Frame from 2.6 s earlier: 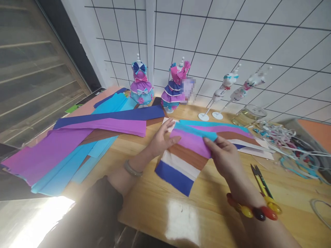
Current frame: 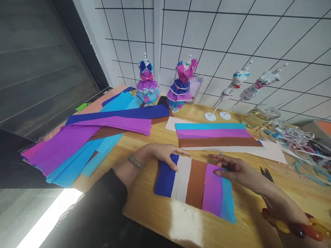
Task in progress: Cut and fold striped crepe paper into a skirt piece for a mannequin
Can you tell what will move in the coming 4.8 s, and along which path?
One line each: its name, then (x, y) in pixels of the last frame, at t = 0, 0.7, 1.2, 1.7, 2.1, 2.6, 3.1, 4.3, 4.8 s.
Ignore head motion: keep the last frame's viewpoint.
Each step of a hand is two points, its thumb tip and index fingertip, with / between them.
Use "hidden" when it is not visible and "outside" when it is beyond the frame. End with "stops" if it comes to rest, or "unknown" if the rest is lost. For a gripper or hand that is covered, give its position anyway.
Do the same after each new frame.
short striped crepe paper piece: (195, 185) (206, 184) (206, 187) (202, 184) (205, 191) (200, 201) (197, 203) (197, 205) (198, 200)
yellow and black thread snips: (268, 178) (268, 178) (270, 183) (271, 188) (231, 173) (218, 179) (215, 184) (213, 183) (228, 167)
left hand: (178, 174)/(193, 157) (188, 169)/(193, 154) (198, 170)/(191, 161) (196, 165)/(195, 158) (204, 173)/(194, 174) (208, 181)/(201, 183) (205, 185)/(199, 185) (205, 185)/(202, 184) (203, 179)/(201, 181)
right hand: (215, 171)/(208, 157) (227, 171)/(222, 160) (237, 169)/(232, 164) (264, 174)/(268, 183) (229, 170)/(221, 163) (219, 183)/(208, 173) (216, 188)/(204, 176) (212, 184)/(201, 178) (230, 170)/(223, 167)

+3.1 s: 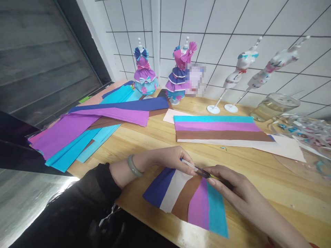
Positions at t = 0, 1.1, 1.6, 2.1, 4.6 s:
short striped crepe paper piece: (186, 196) (187, 198) (188, 193) (188, 189) (194, 176)
yellow and black thread snips: (205, 174) (203, 174) (226, 159) hidden (266, 168)
left hand: (197, 177)/(191, 177) (197, 177)/(195, 177) (195, 171)/(194, 173) (186, 164)/(190, 161) (189, 144)/(187, 145)
right hand: (210, 181)/(198, 168) (205, 176)/(195, 171) (229, 163)/(223, 161) unknown

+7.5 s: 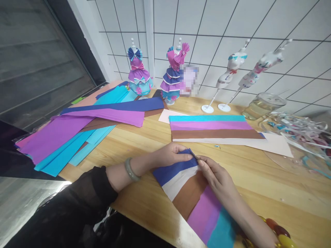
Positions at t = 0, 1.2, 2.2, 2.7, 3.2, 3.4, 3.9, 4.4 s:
short striped crepe paper piece: (191, 194) (192, 195) (191, 180) (200, 175) (204, 178) stops
yellow and black thread snips: (198, 159) (200, 154) (264, 173) stops
left hand: (195, 158)/(197, 162) (196, 161)/(199, 164) (185, 143)/(185, 146) (184, 146)/(184, 143) (181, 155)/(185, 140) (191, 164)/(190, 146) (191, 192)/(200, 165) (191, 192)/(201, 166)
right hand: (198, 162)/(190, 158) (203, 158)/(195, 158) (221, 161)/(219, 152) (223, 168)/(218, 156) (229, 159)/(227, 153) (216, 161)/(211, 156) (213, 158)/(209, 157) (191, 177)/(195, 152)

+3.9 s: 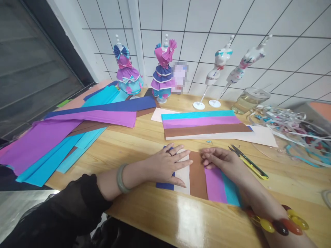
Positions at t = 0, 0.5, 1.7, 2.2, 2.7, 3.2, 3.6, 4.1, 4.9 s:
right hand: (205, 154)/(202, 153) (185, 174)/(188, 149) (212, 171)/(208, 165) (210, 190)/(213, 165) (222, 169)/(218, 166) (240, 159)/(237, 164) (233, 165)/(231, 164) (218, 176)/(218, 159) (209, 170)/(202, 164)

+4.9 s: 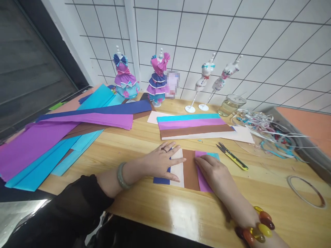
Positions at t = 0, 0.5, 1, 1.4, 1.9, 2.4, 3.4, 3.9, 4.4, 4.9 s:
left hand: (179, 183)/(186, 160) (179, 183)/(186, 160) (179, 184)/(186, 160) (178, 184)/(186, 160) (178, 184)/(186, 160) (182, 197)/(193, 170) (181, 189)/(188, 164) (180, 188)/(187, 164) (183, 179)/(183, 155) (159, 135)/(158, 133)
right hand: (201, 165)/(195, 160) (202, 159)/(200, 160) (200, 163)/(194, 158) (203, 160)/(199, 158) (218, 154)/(213, 145) (191, 171)/(190, 154) (192, 173)/(196, 151) unknown

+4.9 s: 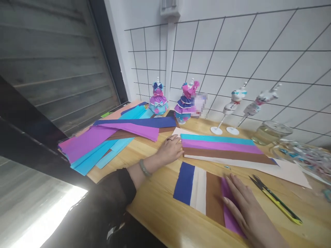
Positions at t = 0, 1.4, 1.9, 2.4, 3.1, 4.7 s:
long striped crepe paper piece: (222, 149) (222, 149) (222, 149) (222, 149) (222, 149) (229, 142)
folded magenta crepe paper strip: (131, 128) (130, 128) (132, 133) (133, 138) stops
left hand: (183, 151)/(181, 148) (148, 138)/(155, 130) unknown
right hand: (225, 201)/(226, 178) (261, 194)/(255, 179) (259, 197)/(256, 181) (251, 197)/(247, 184) (256, 195)/(250, 185) (252, 196)/(242, 188)

